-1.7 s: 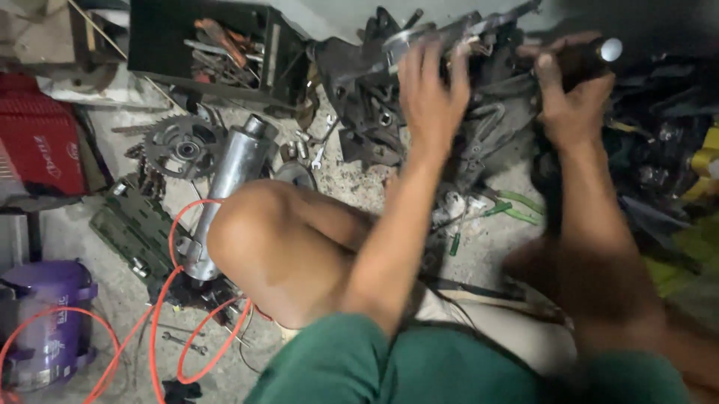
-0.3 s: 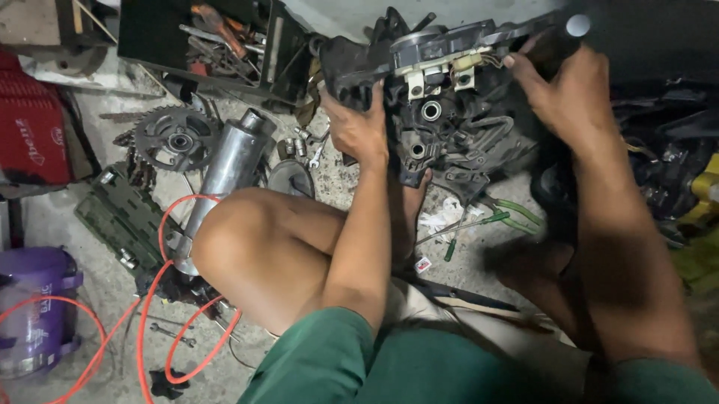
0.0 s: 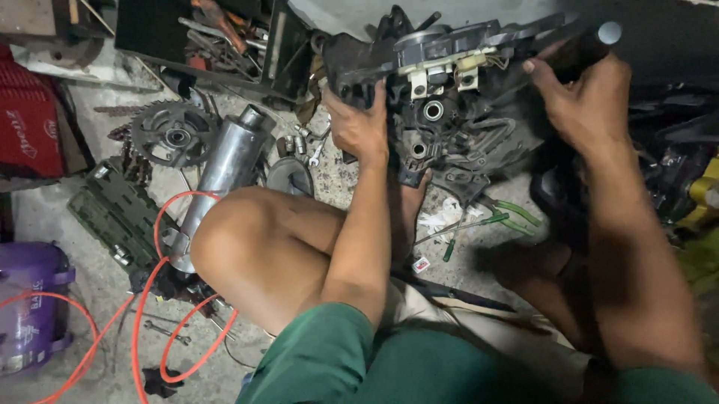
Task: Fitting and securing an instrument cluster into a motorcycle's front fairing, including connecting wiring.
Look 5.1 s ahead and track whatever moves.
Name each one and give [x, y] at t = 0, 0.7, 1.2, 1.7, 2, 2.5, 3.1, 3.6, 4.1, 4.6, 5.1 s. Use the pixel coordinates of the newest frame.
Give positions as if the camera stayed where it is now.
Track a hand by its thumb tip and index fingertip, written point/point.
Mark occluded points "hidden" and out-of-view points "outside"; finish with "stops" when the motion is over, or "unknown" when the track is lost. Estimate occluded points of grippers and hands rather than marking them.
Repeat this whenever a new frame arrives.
black front fairing with instrument cluster: [447, 90] [447, 89] [447, 90] [448, 90] [447, 90] [445, 91] [433, 90] [437, 89] [451, 75] [456, 74] [451, 80]
black screwdriver with silver cap: [582, 50] [586, 55] [588, 53] [588, 56] [602, 52] [591, 52] [562, 34] [573, 26] [585, 24] [578, 31] [495, 85]
left hand: [381, 84]/[323, 89] [383, 84]/[328, 88] [384, 83]/[328, 87] [385, 84]/[329, 87] [385, 84]/[328, 87] [385, 83]/[328, 87] [375, 86]/[340, 70] [375, 81]/[336, 64] [347, 41]/[328, 51] [349, 31]/[338, 52] [354, 23]/[336, 40]
right hand: [536, 67]/[541, 64] [537, 68]/[544, 66] [538, 68]/[547, 68] [541, 71]/[546, 70] [545, 70]/[551, 67] [543, 65]/[550, 66] [521, 38]/[556, 33] outside/[574, 7] outside outside/[572, 18] [491, 54]/[492, 74]

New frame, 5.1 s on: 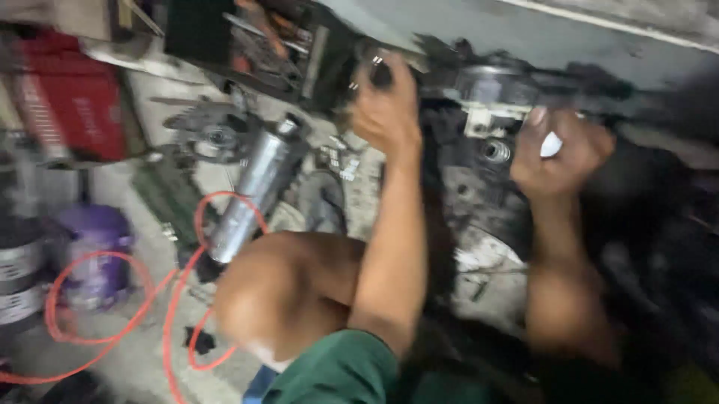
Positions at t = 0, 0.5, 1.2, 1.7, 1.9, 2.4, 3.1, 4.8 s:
black front fairing with instrument cluster: [494, 126] [508, 133] [511, 154] [499, 152] [516, 150] [539, 158] [540, 137] [521, 113]
black screwdriver with silver cap: [548, 141] outside [707, 200] [622, 250] [642, 233] [696, 205] [644, 169] hidden
left hand: [388, 45]/[367, 57] [388, 54]/[377, 65] [373, 88]/[372, 85] [345, 86]/[354, 85] [367, 69]/[368, 56] [448, 86]/[418, 63] [552, 108]/[504, 50] [519, 86]/[487, 29]
right hand: [551, 103]/[548, 127] outside/[718, 120] [694, 172]/[673, 173] [622, 225]/[610, 216] [635, 214]/[629, 197] [679, 175]/[705, 189] [662, 183]/[695, 211] unknown

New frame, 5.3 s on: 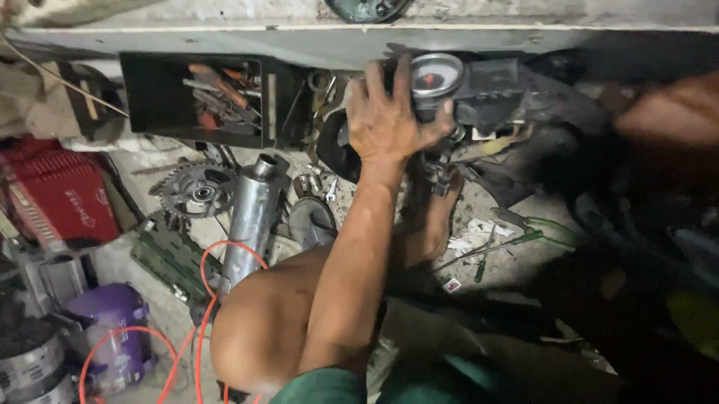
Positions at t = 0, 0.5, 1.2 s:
black front fairing with instrument cluster: [463, 116] [472, 130] [471, 130]
black screwdriver with silver cap: hidden [616, 118] [620, 132]
left hand: [448, 96]/[403, 50] [436, 92]/[406, 63] [431, 98]/[406, 63]
right hand: [638, 153]/[623, 138] [628, 106]/[660, 123] [605, 148]/[670, 160]

